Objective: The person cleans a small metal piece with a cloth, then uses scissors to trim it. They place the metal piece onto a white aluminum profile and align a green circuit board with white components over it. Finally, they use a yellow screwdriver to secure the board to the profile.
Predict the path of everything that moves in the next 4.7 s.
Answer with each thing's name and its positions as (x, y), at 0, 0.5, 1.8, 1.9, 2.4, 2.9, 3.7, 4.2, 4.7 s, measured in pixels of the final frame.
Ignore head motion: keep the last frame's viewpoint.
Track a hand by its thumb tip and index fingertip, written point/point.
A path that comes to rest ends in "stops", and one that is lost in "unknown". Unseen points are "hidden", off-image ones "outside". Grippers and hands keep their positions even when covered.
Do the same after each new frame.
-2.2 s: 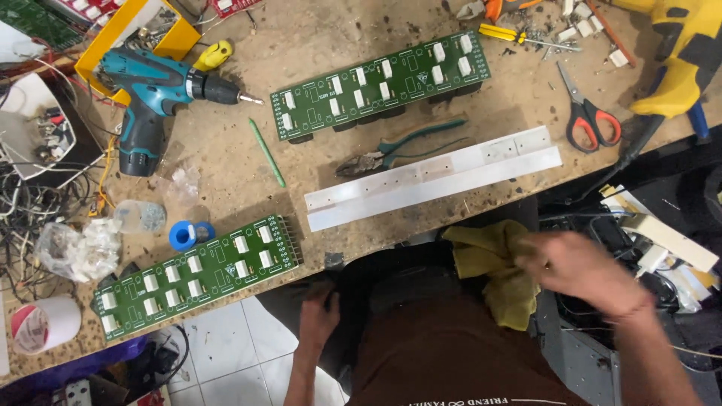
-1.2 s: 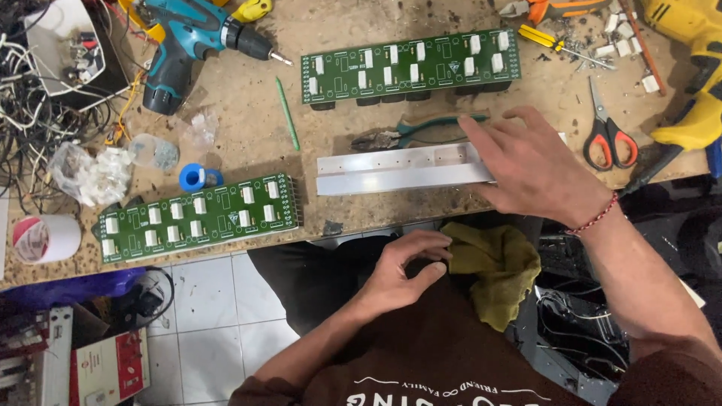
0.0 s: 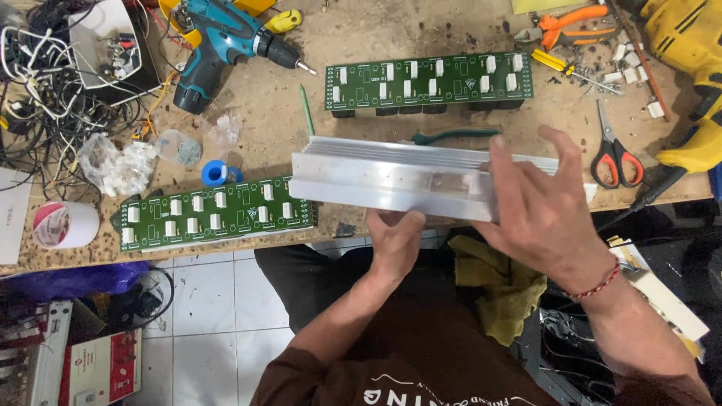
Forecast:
long aluminum heatsink profile: (440, 180) (421, 215) (433, 210) (434, 212) (446, 221) (447, 221) (443, 224) (435, 223) (431, 223)
green circuit board with white components: (429, 82) (429, 82) (466, 127) (465, 134) (450, 165) (441, 164) (424, 168) (413, 172) (415, 173)
left hand: (419, 213)/(403, 175) (405, 235)/(382, 205) (408, 237)/(391, 205) (411, 238)/(396, 209) (424, 244)/(410, 230) (424, 242)/(411, 222) (422, 241)/(411, 218) (421, 237)/(405, 208) (418, 236)/(391, 200)
right hand: (457, 195)/(494, 142) (493, 162)/(500, 64) (473, 143)/(446, 94) (473, 160)/(446, 108) (465, 197)/(435, 134) (457, 198)/(430, 138) (441, 200)/(411, 150) (428, 209)/(398, 153) (427, 210)/(398, 151)

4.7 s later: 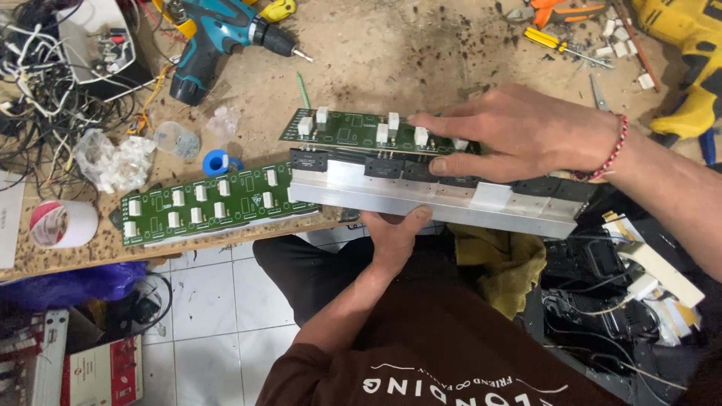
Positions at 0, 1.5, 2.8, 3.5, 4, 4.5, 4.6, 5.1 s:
long aluminum heatsink profile: (435, 198) (418, 198) (417, 191) (435, 186) (445, 181) (458, 171) stops
green circuit board with white components: (424, 138) (422, 142) (404, 146) (414, 145) (444, 146) (462, 139) (462, 139) (452, 138)
left hand: (427, 207)/(397, 175) (413, 206)/(392, 183) (409, 197)/(384, 173) (420, 193)/(389, 194) (434, 190)/(419, 175) (445, 184)/(430, 167) (446, 189)/(439, 187) (383, 236)/(386, 227)
right hand: (439, 172)/(406, 119) (432, 175)/(404, 118) (419, 182)/(386, 130) (425, 178)/(394, 117) (465, 220)/(497, 139) (473, 193)/(487, 141) (472, 197)/(484, 142) (476, 185)/(488, 136)

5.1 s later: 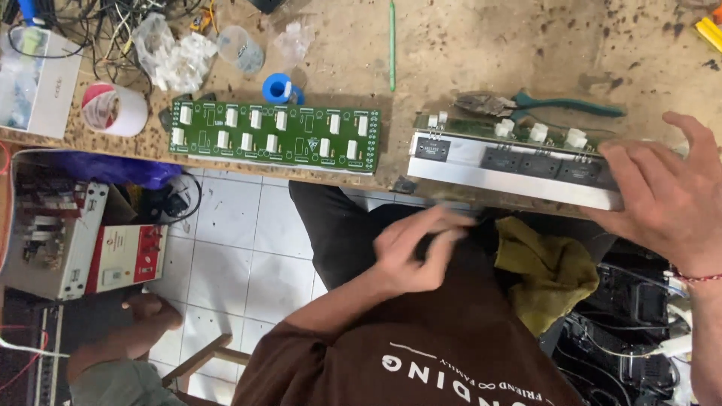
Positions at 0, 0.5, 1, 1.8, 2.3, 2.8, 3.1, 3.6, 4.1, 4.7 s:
long aluminum heatsink profile: (551, 177) (549, 180) (554, 180) (578, 171) (618, 180) (617, 182) (614, 185) (621, 192) (613, 189) (609, 185)
green circuit board with white components: (557, 139) (555, 141) (562, 139) (586, 141) (631, 148) (631, 149) (629, 152) (638, 157) (626, 156) (621, 152)
left hand: (444, 233)/(451, 225) (424, 186)/(404, 149) (428, 180)/(407, 148) (446, 137)/(439, 96) (445, 151)/(429, 108) (443, 153)/(426, 109) (444, 152)/(432, 107) (451, 159)/(431, 114) (447, 155)/(432, 111) (455, 154)/(439, 112)
right hand: (565, 202)/(606, 150) (570, 195)/(606, 152) (566, 198)/(605, 155) outside outside outside outside outside outside outside

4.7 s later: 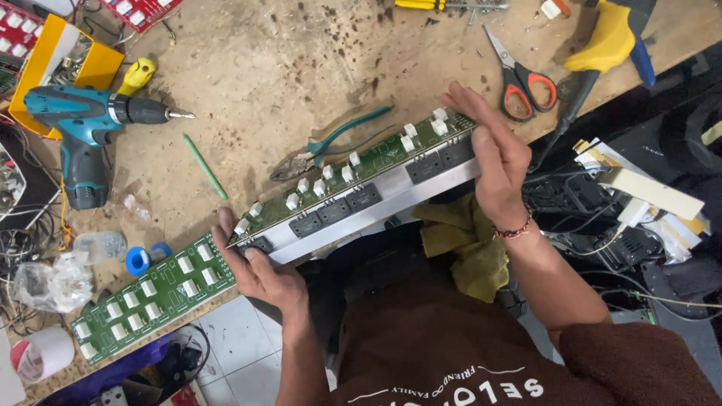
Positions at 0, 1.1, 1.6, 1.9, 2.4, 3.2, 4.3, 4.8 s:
long aluminum heatsink profile: (361, 203) (375, 194) (375, 193) (371, 192) (373, 197) (366, 204) (360, 204) (381, 190)
green circuit board with white components: (350, 175) (365, 160) (364, 160) (359, 160) (362, 164) (357, 172) (346, 169) (363, 157)
left hand: (250, 249)/(214, 227) (433, 188)/(405, 150) (431, 187)/(404, 147) (430, 187)/(403, 149) (432, 189)/(405, 150) (432, 192)/(406, 154) (423, 192)/(402, 157) (249, 298)/(201, 304)
right hand: (485, 126)/(465, 86) (476, 156)/(491, 130) (476, 153)/(485, 129) (474, 153)/(484, 130) (468, 153)/(484, 122) (465, 160)/(483, 137) (451, 179)/(461, 133) (451, 154)/(451, 127)

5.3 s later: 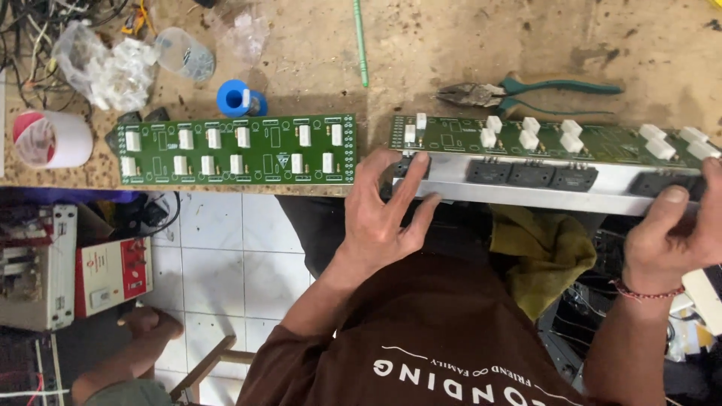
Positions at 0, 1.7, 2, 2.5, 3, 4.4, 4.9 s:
long aluminum heatsink profile: (553, 186) (567, 183) (568, 182) (552, 180) (543, 178) (553, 181) (542, 186)
green circuit board with white components: (558, 140) (587, 141) (580, 138) (558, 135) (551, 135) (565, 135) (553, 140)
yellow screwdriver with black stripes: hidden outside (710, 53) (536, 188) (523, 175) (643, 196) (545, 205)
left hand: (438, 189)/(426, 159) (430, 178)/(448, 136) (446, 183)/(394, 108) (443, 177)/(373, 110) stops
right hand: (683, 190)/(710, 164) outside outside/(704, 125) (517, 188)/(517, 175) (510, 173)/(520, 167) (622, 183)/(647, 189) (536, 196)/(555, 188)

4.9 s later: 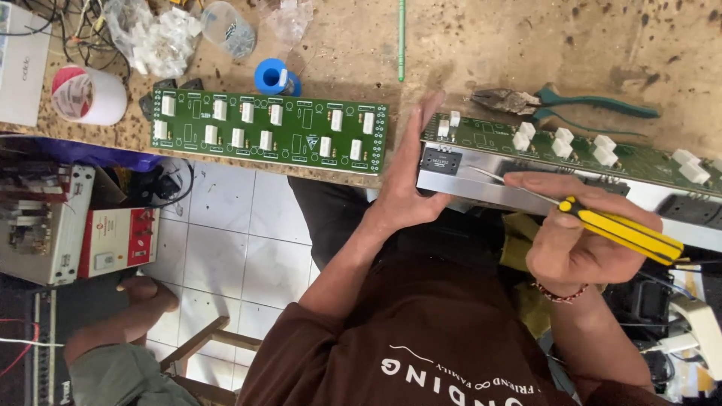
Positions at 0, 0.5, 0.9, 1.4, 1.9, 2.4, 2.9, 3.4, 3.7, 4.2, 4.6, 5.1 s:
long aluminum heatsink profile: (571, 198) (559, 202) (533, 205) (554, 196) (562, 197) (569, 200) (574, 204) (586, 204) (593, 202) (593, 203) (582, 202) (585, 199)
green circuit board with white components: (589, 155) (573, 157) (575, 158) (578, 160) (590, 157) (591, 158) (587, 160) (598, 153) (609, 163) (607, 162) (594, 160) (597, 159)
yellow screwdriver with black stripes: (582, 212) (502, 162) (454, 140) (442, 145) (451, 136) (442, 139) (469, 151) (444, 127) (664, 143) (567, 182) (538, 181) (536, 178)
left hand: (457, 181)/(415, 104) (463, 182)/(403, 103) (453, 180)/(390, 101) (453, 183)/(396, 100) (453, 187)/(402, 99) (443, 190)/(407, 105) (453, 182)/(406, 103) (447, 180)/(404, 100) (461, 186)/(413, 101) (455, 182)/(416, 106) stops
right hand: (568, 206)/(589, 200) (481, 161)/(474, 132) (439, 145)/(420, 152) (456, 151)/(458, 154) (450, 148)/(450, 153) (445, 148)/(434, 142) (451, 155)/(433, 142) (445, 136)/(426, 124) (598, 151)/(599, 134) (553, 178)/(519, 180) (557, 185)/(509, 165) (555, 182)/(504, 179)

